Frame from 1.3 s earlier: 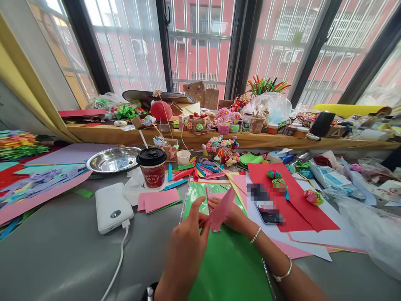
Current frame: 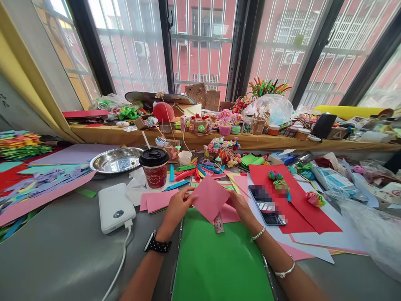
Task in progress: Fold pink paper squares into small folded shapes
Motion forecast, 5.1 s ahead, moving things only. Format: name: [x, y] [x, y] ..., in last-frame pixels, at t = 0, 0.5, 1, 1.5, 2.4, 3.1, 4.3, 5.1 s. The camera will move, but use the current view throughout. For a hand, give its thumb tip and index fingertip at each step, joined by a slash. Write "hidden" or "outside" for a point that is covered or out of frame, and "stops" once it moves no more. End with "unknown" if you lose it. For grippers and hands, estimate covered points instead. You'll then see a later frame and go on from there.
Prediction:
pink paper square: [210, 197] [217, 180] [217, 181] [213, 185] [220, 193] [222, 199] [223, 202] [218, 194]
left hand: [198, 195]/[197, 189] [212, 184]/[213, 184] [212, 186]/[213, 186] [212, 186]/[214, 190] [220, 194]/[220, 193] [222, 199]/[221, 198] [222, 201]/[218, 202] [218, 194]/[214, 197]
right hand: [229, 191]/[218, 191] [228, 183]/[226, 181] [229, 185]/[226, 183] [226, 192]/[220, 177] [224, 188]/[221, 187] [225, 188]/[223, 188] [226, 188]/[227, 190] [224, 190]/[223, 193]

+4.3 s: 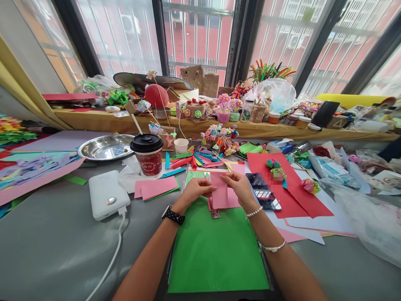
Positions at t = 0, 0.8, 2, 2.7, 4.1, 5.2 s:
pink paper square: [219, 190] [214, 182] [212, 187] [210, 191] [217, 171] [214, 187]
left hand: [218, 188]/[214, 190] [214, 182]/[210, 184] [208, 177]/[206, 176] [211, 183]/[209, 186] [204, 173]/[204, 171] [211, 179]/[211, 180]
right hand: [222, 176]/[223, 177] [220, 178]/[220, 181] [219, 185]/[219, 187] [221, 180]/[219, 182] [230, 171]/[228, 175] [222, 176]/[220, 178]

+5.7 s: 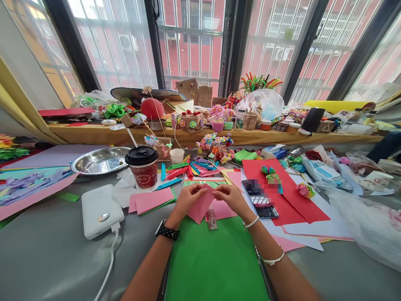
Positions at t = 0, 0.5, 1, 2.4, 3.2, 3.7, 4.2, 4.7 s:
pink paper square: [201, 205] [203, 209] [203, 209] [216, 191] [211, 192] [211, 189] [211, 194] [212, 199]
left hand: [208, 190]/[208, 191] [209, 190]/[208, 191] [207, 189]/[208, 190] [203, 189]/[202, 192] [219, 199]/[214, 178] [218, 198]/[210, 176] [209, 186]/[211, 179] [210, 187]/[212, 186]
right hand: [214, 193]/[213, 195] [212, 195]/[213, 199] [213, 194]/[211, 198] [228, 180]/[226, 181] [216, 186]/[214, 181] [215, 186]/[212, 183] [217, 186]/[212, 182] [216, 185]/[211, 186]

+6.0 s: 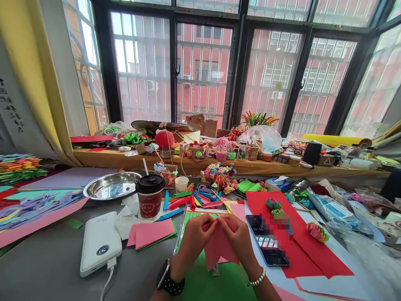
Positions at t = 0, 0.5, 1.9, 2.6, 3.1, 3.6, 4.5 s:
pink paper square: [219, 244] [219, 245] [219, 253] [219, 252] [219, 242] [217, 242] [218, 237]

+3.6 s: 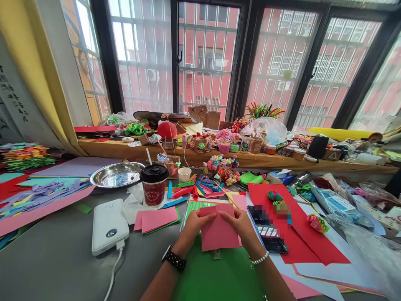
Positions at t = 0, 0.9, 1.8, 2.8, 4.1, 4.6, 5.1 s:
pink paper square: [219, 228] [219, 224] [217, 217] [216, 215] [215, 213] [216, 212] [216, 208]

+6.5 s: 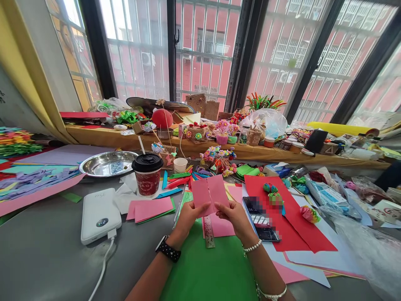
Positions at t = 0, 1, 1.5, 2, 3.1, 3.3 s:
pink paper square: [210, 195] [208, 194] [215, 206] [176, 196] [150, 208] [150, 208]
pink paper square: [221, 226] [221, 226] [221, 226] [221, 226] [213, 223] [213, 221]
small patterned ruler: [208, 231] [208, 231] [208, 231] [208, 231] [190, 216] [191, 216]
left hand: [211, 204]/[210, 204] [205, 196]/[207, 212] [216, 209]/[215, 223] [170, 201]/[171, 207] [195, 221]/[192, 206] [194, 218]/[193, 206]
right hand: [216, 204]/[217, 207] [218, 200]/[215, 211] [219, 200]/[218, 206] [220, 201]/[219, 207] [220, 242]/[209, 219] [220, 235]/[210, 218]

